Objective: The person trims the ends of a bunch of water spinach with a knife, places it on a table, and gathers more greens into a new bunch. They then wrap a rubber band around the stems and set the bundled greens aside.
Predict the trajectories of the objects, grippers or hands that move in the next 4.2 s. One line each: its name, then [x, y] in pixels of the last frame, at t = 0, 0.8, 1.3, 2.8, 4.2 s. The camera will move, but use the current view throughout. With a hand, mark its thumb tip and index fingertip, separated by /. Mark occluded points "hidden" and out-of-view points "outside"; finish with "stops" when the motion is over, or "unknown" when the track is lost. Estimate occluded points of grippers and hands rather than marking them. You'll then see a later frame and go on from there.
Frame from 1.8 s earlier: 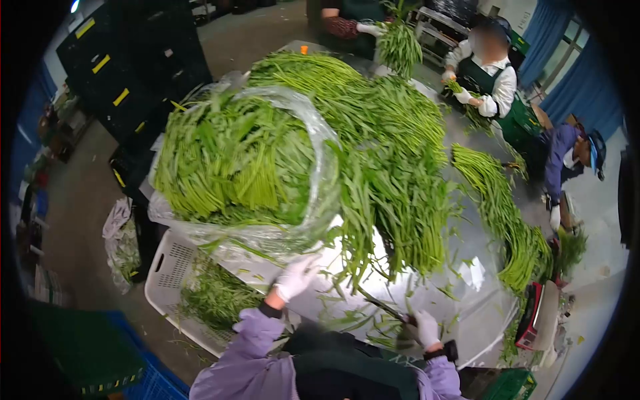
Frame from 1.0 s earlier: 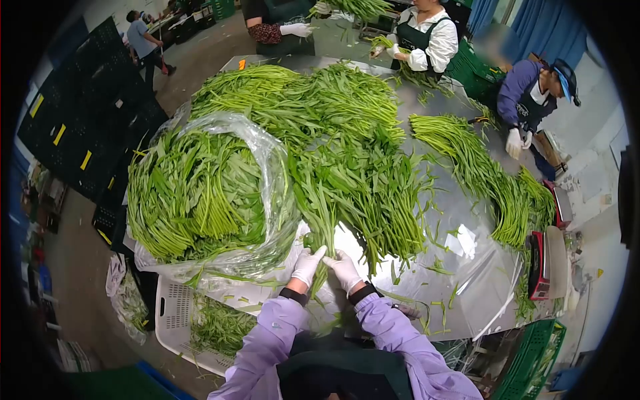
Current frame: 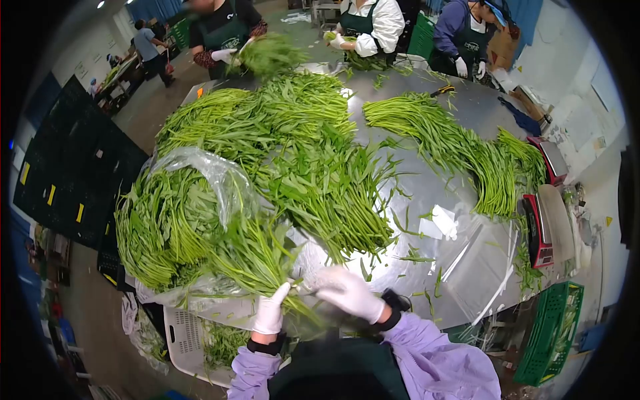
small bunch of water spinach: [256, 260] [276, 228] [275, 215] [282, 201] [285, 227]
large bunch of water spinach: [340, 205] [340, 205] [349, 201] [357, 186] [366, 191]
left hand: [286, 285]/[287, 280] [285, 266]/[278, 268] [327, 235]/[312, 224] [271, 238]/[265, 229] [355, 222]/[356, 209]
right hand: [321, 294]/[319, 274] [312, 278]/[306, 258] [362, 227]/[383, 212] [380, 203]/[379, 198] [384, 220]/[378, 212]

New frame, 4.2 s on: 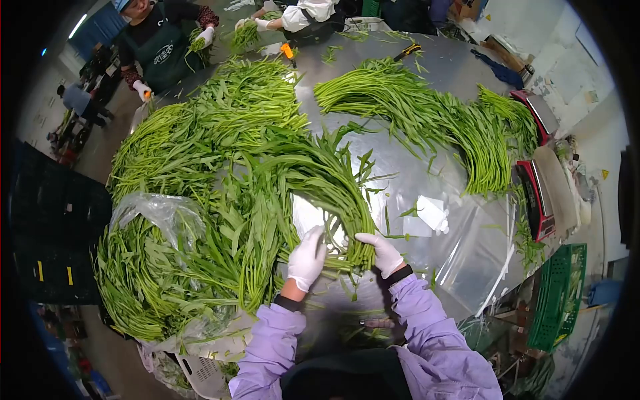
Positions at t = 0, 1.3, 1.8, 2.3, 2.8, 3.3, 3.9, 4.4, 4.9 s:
knife with a brown handle: [368, 322] hidden hidden hidden hidden [358, 331] outside outside hidden
large bunch of water spinach: [332, 200] [346, 238] [319, 259] [240, 327] outside outside outside outside outside
left hand: [323, 246]/[322, 231] [351, 293]/[349, 272] [352, 313]/[340, 296] outside/[333, 397] outside/[313, 391] outside/[237, 396] outside outside outside
right hand: [358, 238]/[350, 227] [355, 305]/[366, 273] [350, 318]/[342, 299] [318, 376]/[304, 357] [293, 396]/[288, 394] [366, 330]/[372, 306] outside outside outside

